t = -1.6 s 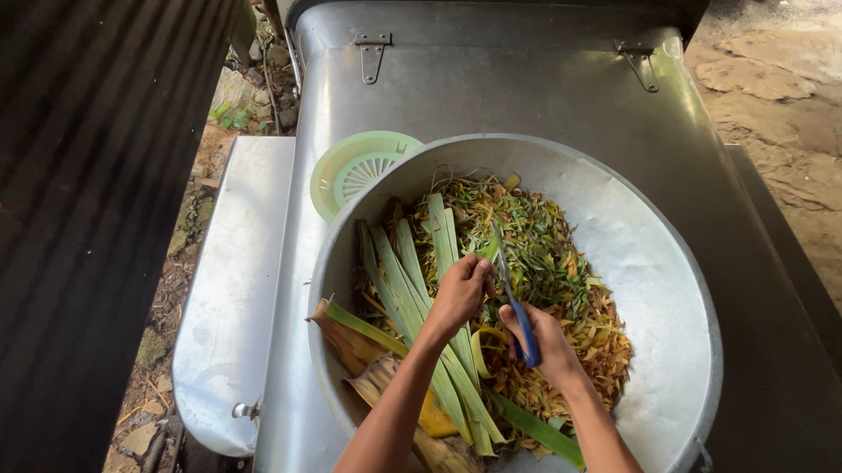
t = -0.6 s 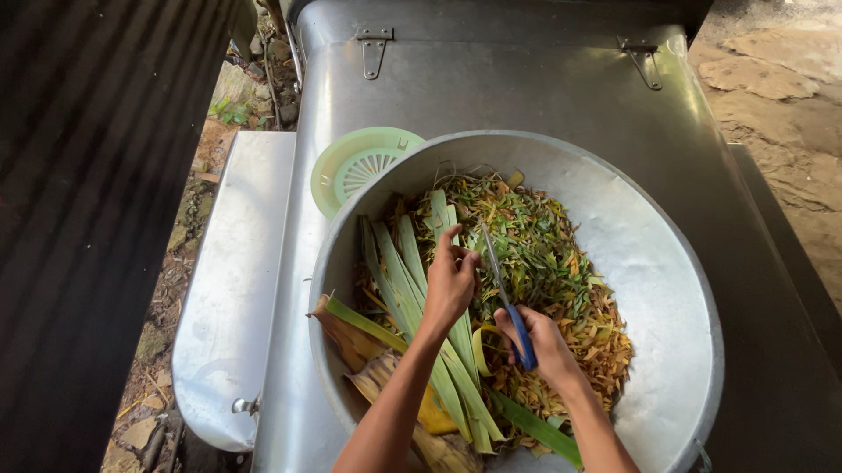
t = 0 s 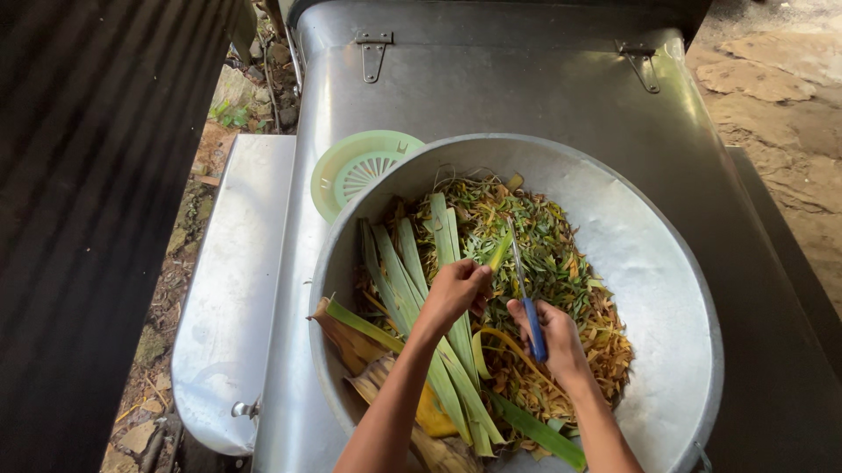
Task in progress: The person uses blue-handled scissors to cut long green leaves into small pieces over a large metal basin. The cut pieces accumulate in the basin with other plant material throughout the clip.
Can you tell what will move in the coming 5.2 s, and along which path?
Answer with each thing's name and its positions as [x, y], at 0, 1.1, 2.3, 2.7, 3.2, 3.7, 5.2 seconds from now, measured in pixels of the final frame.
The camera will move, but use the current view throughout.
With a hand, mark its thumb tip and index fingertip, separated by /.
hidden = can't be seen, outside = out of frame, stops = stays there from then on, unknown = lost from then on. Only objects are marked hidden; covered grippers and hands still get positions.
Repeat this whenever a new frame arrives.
blue-handled scissors: [526, 298] [518, 300] [517, 301] [514, 304] [509, 307] [508, 309] [501, 312]
yellow-green leaf strip: [495, 261] [493, 252] [491, 254] [486, 256] [483, 253] [479, 249] hidden
left hand: [485, 265]/[488, 281] [488, 256]/[494, 273] [486, 257]/[489, 269] [482, 254]/[488, 266] [479, 251]/[484, 259] [479, 247]/[481, 256] [422, 180]/[398, 126]
right hand: [516, 307]/[518, 326] [507, 304]/[510, 333] [508, 308]/[511, 333] [507, 309]/[512, 335] [502, 313]/[504, 338] [504, 316]/[504, 337] [497, 325]/[490, 333]

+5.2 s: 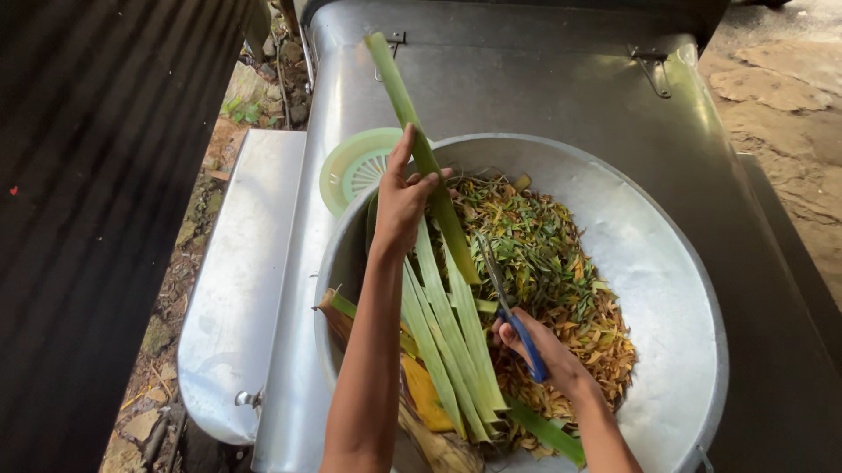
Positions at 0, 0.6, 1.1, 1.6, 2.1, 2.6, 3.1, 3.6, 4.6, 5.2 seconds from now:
blue-handled scissors: [508, 313] [505, 321] [506, 322] [507, 314] [515, 314] [517, 312] [521, 310] [529, 305] [523, 309] [523, 307]
long green leaf: [424, 158] [420, 164] [423, 171] [453, 188] [476, 212] [487, 227] [499, 238] [518, 261] [485, 239] [504, 260]
left hand: [433, 179]/[411, 126] [426, 179]/[393, 122] [431, 187]/[400, 129] [457, 214]/[434, 149] [467, 215]/[452, 162] [478, 236]/[474, 176] [489, 261]/[484, 192] [508, 292]/[505, 210] [471, 218]/[482, 184] [494, 258]/[491, 194]
right hand: [503, 326]/[496, 333] [502, 336]/[501, 350] [505, 335]/[503, 349] [505, 326]/[507, 344] [507, 326]/[516, 346] [515, 321]/[511, 341] [516, 318]/[507, 334] [520, 315]/[510, 325] [527, 318]/[497, 336] [521, 315]/[504, 336]

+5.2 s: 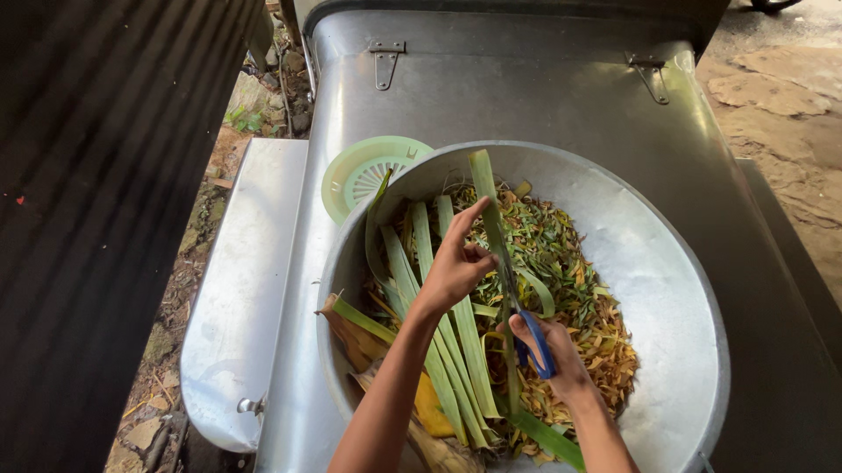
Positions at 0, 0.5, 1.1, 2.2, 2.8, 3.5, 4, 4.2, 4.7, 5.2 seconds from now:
blue-handled scissors: [521, 310] [522, 309] [538, 300] [549, 290] [535, 303] [590, 286] [584, 282] [548, 304] [534, 305] [521, 313]
long green leaf: [501, 263] [508, 273] [527, 289] [516, 252] [501, 243] [548, 288] [545, 290] [506, 262] [500, 255] [494, 260]
left hand: [492, 261]/[487, 197] [497, 279]/[493, 203] [519, 317]/[519, 241] [511, 256]/[521, 276] [490, 237]/[503, 260] [542, 299]/[537, 314] [532, 300]/[539, 315] [500, 271]/[516, 282] [495, 262]/[506, 280] [493, 256]/[495, 270]
right hand: [519, 318]/[503, 339] [519, 320]/[514, 337] [533, 309]/[518, 326] [571, 308]/[528, 324] [530, 313]/[523, 330] [561, 294]/[560, 305] [566, 295]/[560, 308] [546, 310]/[523, 328] [527, 310]/[527, 333] [514, 321]/[514, 342]

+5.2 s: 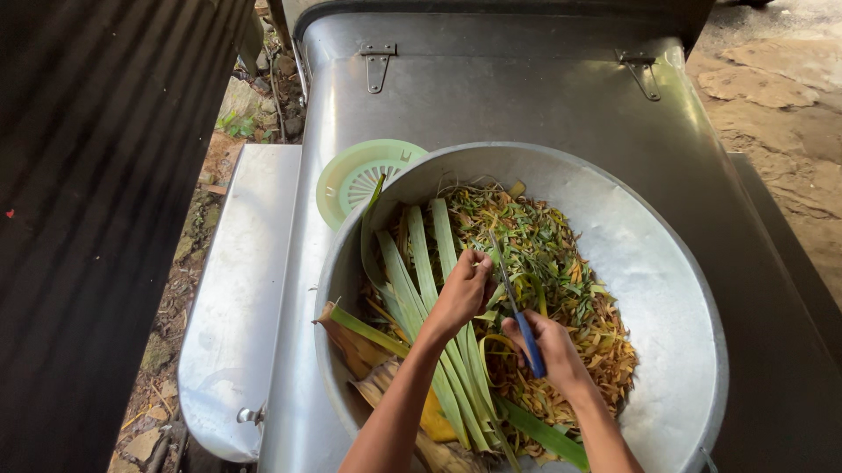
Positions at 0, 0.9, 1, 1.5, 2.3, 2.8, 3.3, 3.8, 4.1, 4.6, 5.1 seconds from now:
blue-handled scissors: [517, 313] [515, 317] [523, 309] [539, 297] [539, 297] [525, 302] [519, 306] [516, 314] [534, 299] [545, 294] [528, 300]
long green leaf: [488, 260] [477, 253] [490, 255] [512, 257] [513, 255] [507, 258] [492, 251] [480, 256] [509, 255] stops
left hand: [487, 256]/[489, 270] [479, 254]/[473, 245] [484, 259]/[487, 256] [502, 263]/[511, 283] [503, 265]/[510, 283] [502, 262]/[510, 282] [488, 255]/[495, 275] [481, 251]/[482, 266] [497, 263]/[500, 282] [506, 270]/[510, 283] [503, 267]/[506, 283]
right hand: [510, 321]/[511, 341] [503, 330]/[514, 344] [516, 320]/[517, 336] [531, 308]/[527, 326] [530, 300]/[535, 325] [517, 308]/[518, 331] [511, 312]/[515, 339] [510, 319]/[512, 342] [525, 307]/[521, 326] [541, 301]/[526, 325] [521, 305]/[518, 331]

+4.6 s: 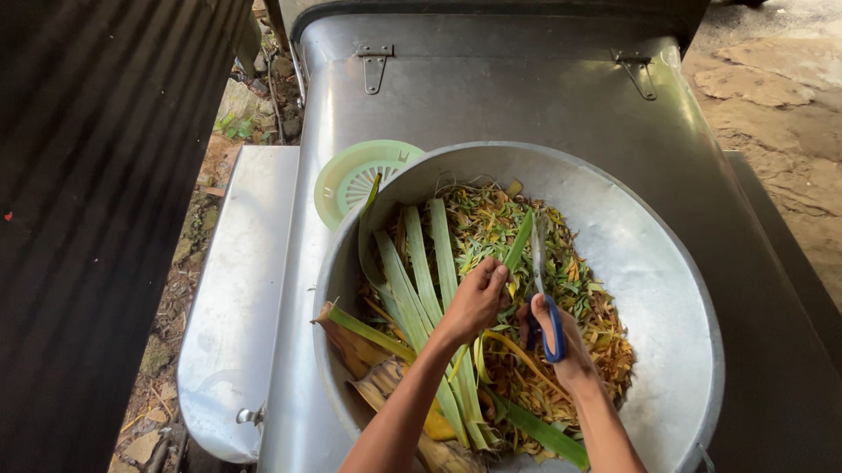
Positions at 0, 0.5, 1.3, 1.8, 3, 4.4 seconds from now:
blue-handled scissors: [543, 293] [527, 299] [511, 308] [512, 311] [522, 302] [513, 306]
long green leaf: [513, 256] [509, 258] [485, 253] [478, 253] [499, 258] [488, 256]
left hand: [505, 270]/[508, 283] [502, 266]/[505, 283] [487, 255]/[484, 276] [483, 254]/[481, 274] [493, 262]/[497, 277] [481, 263]/[477, 256]
right hand: [540, 301]/[525, 324] [520, 304]/[517, 330] [505, 315]/[511, 340] [506, 320]/[512, 342] [512, 309]/[517, 334] [507, 313]/[508, 340]

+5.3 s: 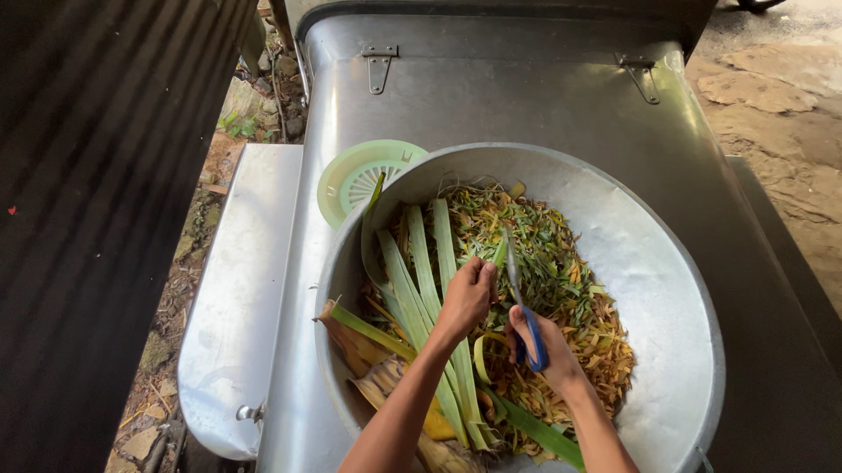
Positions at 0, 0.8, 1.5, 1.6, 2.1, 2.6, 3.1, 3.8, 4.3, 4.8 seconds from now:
blue-handled scissors: [521, 305] [513, 310] [528, 303] [528, 303] [523, 305] [517, 308] [510, 312] stops
long green leaf: [499, 258] [481, 257] [504, 260] [503, 259] [500, 259] [493, 256] [486, 256] [483, 255] [480, 253] [476, 253]
left hand: [491, 262]/[492, 280] [481, 256]/[482, 277] [495, 268]/[494, 280] [494, 268]/[494, 279] [493, 267]/[494, 276] [489, 262]/[489, 273] [482, 257]/[485, 267] [481, 254]/[480, 261] [478, 253]/[479, 258] [472, 254]/[469, 247]
right hand: [518, 309]/[516, 340] [505, 317]/[507, 340] [519, 310]/[517, 332] [520, 310]/[516, 330] [513, 311]/[517, 339] [509, 311]/[510, 337] [500, 317]/[514, 344] [502, 322]/[498, 342] stops

